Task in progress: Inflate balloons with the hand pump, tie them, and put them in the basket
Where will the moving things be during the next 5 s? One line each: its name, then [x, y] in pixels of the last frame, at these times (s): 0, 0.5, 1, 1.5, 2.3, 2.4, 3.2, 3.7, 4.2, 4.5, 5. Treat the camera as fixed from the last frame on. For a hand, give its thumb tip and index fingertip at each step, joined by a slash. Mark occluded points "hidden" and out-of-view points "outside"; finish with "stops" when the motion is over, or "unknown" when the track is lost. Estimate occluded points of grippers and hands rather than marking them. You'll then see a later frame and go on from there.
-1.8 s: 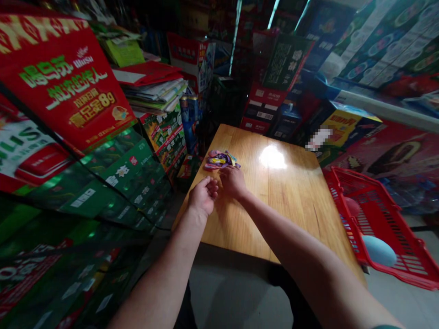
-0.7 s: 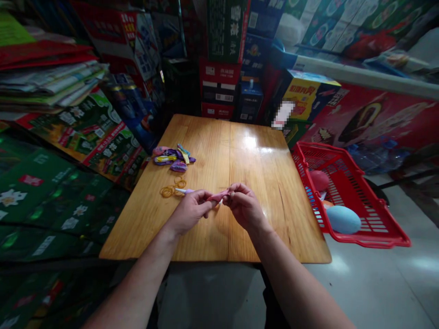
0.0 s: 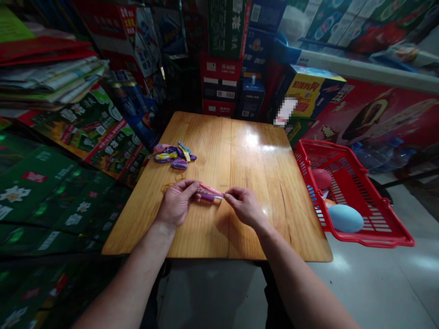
pink balloon: [209, 189] [209, 195] [206, 186] [179, 175] [172, 177] [174, 177] [182, 179] [183, 179] [180, 181] [181, 181] [184, 180]
left hand: [197, 182]/[196, 182] [207, 189]/[205, 188] [208, 189]/[212, 194] [187, 179]/[186, 176] [181, 179]/[174, 175] [182, 180]/[176, 175] [190, 181]/[185, 179] [188, 182]/[184, 178] [185, 183]/[181, 179] [185, 183]/[183, 179] [190, 188]/[188, 180]
right hand: [226, 194]/[225, 199] [218, 193]/[218, 199] [209, 191]/[208, 192] [208, 198]/[206, 189] [219, 204]/[219, 199] [219, 204]/[219, 199] [217, 203]/[215, 200] [214, 200]/[212, 206] [215, 203]/[216, 197] [215, 204]/[216, 197] [216, 200]/[215, 202]

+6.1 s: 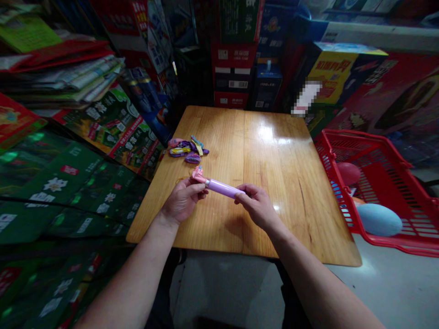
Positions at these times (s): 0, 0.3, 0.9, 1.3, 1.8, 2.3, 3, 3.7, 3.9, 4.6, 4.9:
pink balloon: [198, 174] [195, 171] [191, 172] [190, 170] [189, 172] [184, 183] [190, 178] [188, 170] [188, 169] [184, 165] [168, 164]
purple hand pump: [224, 189] [224, 188] [223, 188] [223, 186] [223, 188] [224, 188] [224, 186] [220, 178] [217, 179] [221, 179] [206, 171]
left hand: [205, 184]/[204, 179] [205, 181]/[201, 175] [206, 187]/[200, 180] [205, 182]/[203, 177] [205, 185]/[202, 184] [207, 184]/[206, 178] [207, 178]/[207, 172] [202, 173]/[203, 170] [200, 170]/[203, 168] [204, 175]/[207, 168] [192, 170]/[195, 162]
right hand: [236, 194]/[235, 196] [235, 194]/[234, 193] [235, 197]/[234, 190] [237, 196]/[235, 187] [239, 198]/[236, 189] [237, 198]/[236, 188] [233, 194]/[233, 188] [247, 183]/[242, 183] [243, 186]/[240, 184] [251, 184]/[245, 181] [259, 178]/[256, 176]

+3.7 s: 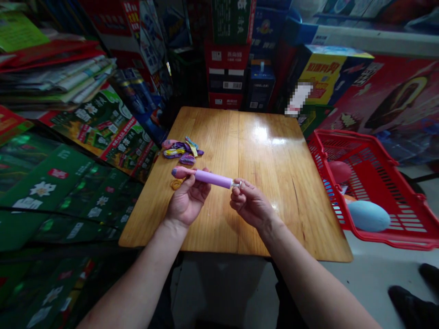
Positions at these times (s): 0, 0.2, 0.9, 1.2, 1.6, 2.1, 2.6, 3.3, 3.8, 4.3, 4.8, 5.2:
pink balloon: [180, 172] [181, 170] [177, 167] [160, 166] [180, 169] [179, 170] [166, 167] [172, 170] [170, 170] [172, 170] [171, 169] [154, 165]
purple hand pump: [213, 179] [210, 180] [215, 179] [199, 172] [217, 179] [216, 180] [209, 175] [214, 179] [210, 179] [214, 181] [213, 181] [199, 173]
left hand: [196, 174]/[196, 171] [193, 171]/[196, 169] [198, 176]/[201, 169] [185, 171]/[188, 163] [200, 176]/[203, 169] [200, 177]/[202, 169] [189, 172]/[193, 165] [194, 177]/[195, 173] [189, 173]/[192, 168] [196, 177]/[201, 172] [194, 176]/[199, 170] [182, 170]/[188, 165]
right hand: [240, 183]/[236, 183] [236, 186]/[234, 185] [244, 184]/[239, 182] [252, 178]/[248, 176] [242, 183]/[240, 180] [242, 185]/[238, 182] [249, 179]/[248, 177] [249, 180]/[246, 178] [242, 184]/[239, 180] [240, 185]/[237, 182] [240, 185]/[238, 183] [251, 179]/[250, 177]

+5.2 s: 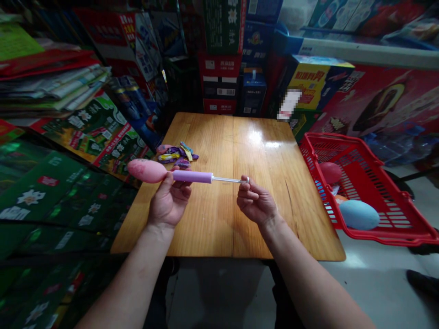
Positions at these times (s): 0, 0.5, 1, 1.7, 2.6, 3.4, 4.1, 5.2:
pink balloon: [147, 170] [160, 172] [162, 175] [166, 173] [152, 174] [159, 176] [159, 177] [142, 176]
purple hand pump: [192, 176] [203, 182] [207, 184] [208, 185] [200, 180] [206, 185] [206, 185] [196, 181]
left hand: [175, 174]/[181, 169] [182, 176]/[187, 172] [189, 179]/[193, 173] [190, 179]/[194, 174] [178, 177]/[185, 171] [185, 180]/[191, 174] [187, 181]/[194, 175] [174, 176]/[181, 169]
right hand: [243, 181]/[242, 179] [239, 182]/[237, 181] [232, 187]/[230, 184] [235, 186]/[233, 184] [239, 184]/[238, 182] [234, 187]/[232, 184] [231, 189]/[230, 185] [237, 185]/[237, 183]

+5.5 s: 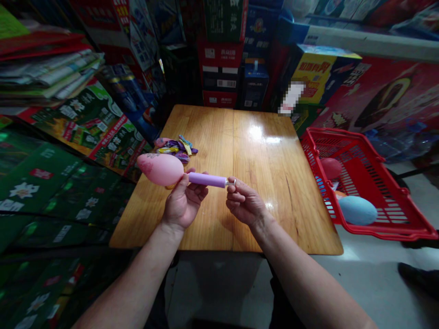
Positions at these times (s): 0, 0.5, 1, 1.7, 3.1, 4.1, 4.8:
pink balloon: [161, 169] [155, 170] [133, 165] [132, 165] [136, 169] [157, 168] [154, 166]
purple hand pump: [207, 179] [207, 181] [187, 172] [187, 172] [195, 177] [204, 182] [203, 180]
left hand: [189, 175]/[195, 171] [185, 174]/[191, 168] [168, 168]/[176, 164] [168, 169]/[176, 163] [171, 172]/[179, 167] [184, 175]/[191, 171] [181, 172]/[189, 170]
right hand: [232, 181]/[231, 179] [235, 181]/[234, 179] [242, 177]/[242, 176] [243, 177]/[242, 175] [239, 181]/[239, 178] [232, 184]/[229, 180] [232, 183]/[231, 180]

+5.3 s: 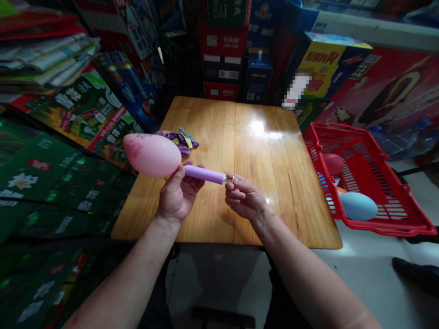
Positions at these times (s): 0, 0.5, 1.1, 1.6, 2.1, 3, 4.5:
pink balloon: [153, 154] [158, 154] [155, 156] [136, 160] [136, 154] [154, 155] [144, 151]
purple hand pump: [204, 174] [208, 172] [205, 173] [196, 166] [193, 166] [206, 174] [200, 170]
left hand: [184, 167]/[192, 164] [187, 164]/[194, 161] [185, 166]/[191, 162] [174, 162]/[181, 157] [172, 161]/[179, 157] [186, 167]/[192, 163] [175, 161]/[183, 159]
right hand: [230, 181]/[229, 177] [234, 178]/[231, 173] [234, 178]/[231, 173] [242, 171]/[240, 169] [245, 171]/[244, 169] [233, 176]/[231, 174] [240, 174]/[237, 171]

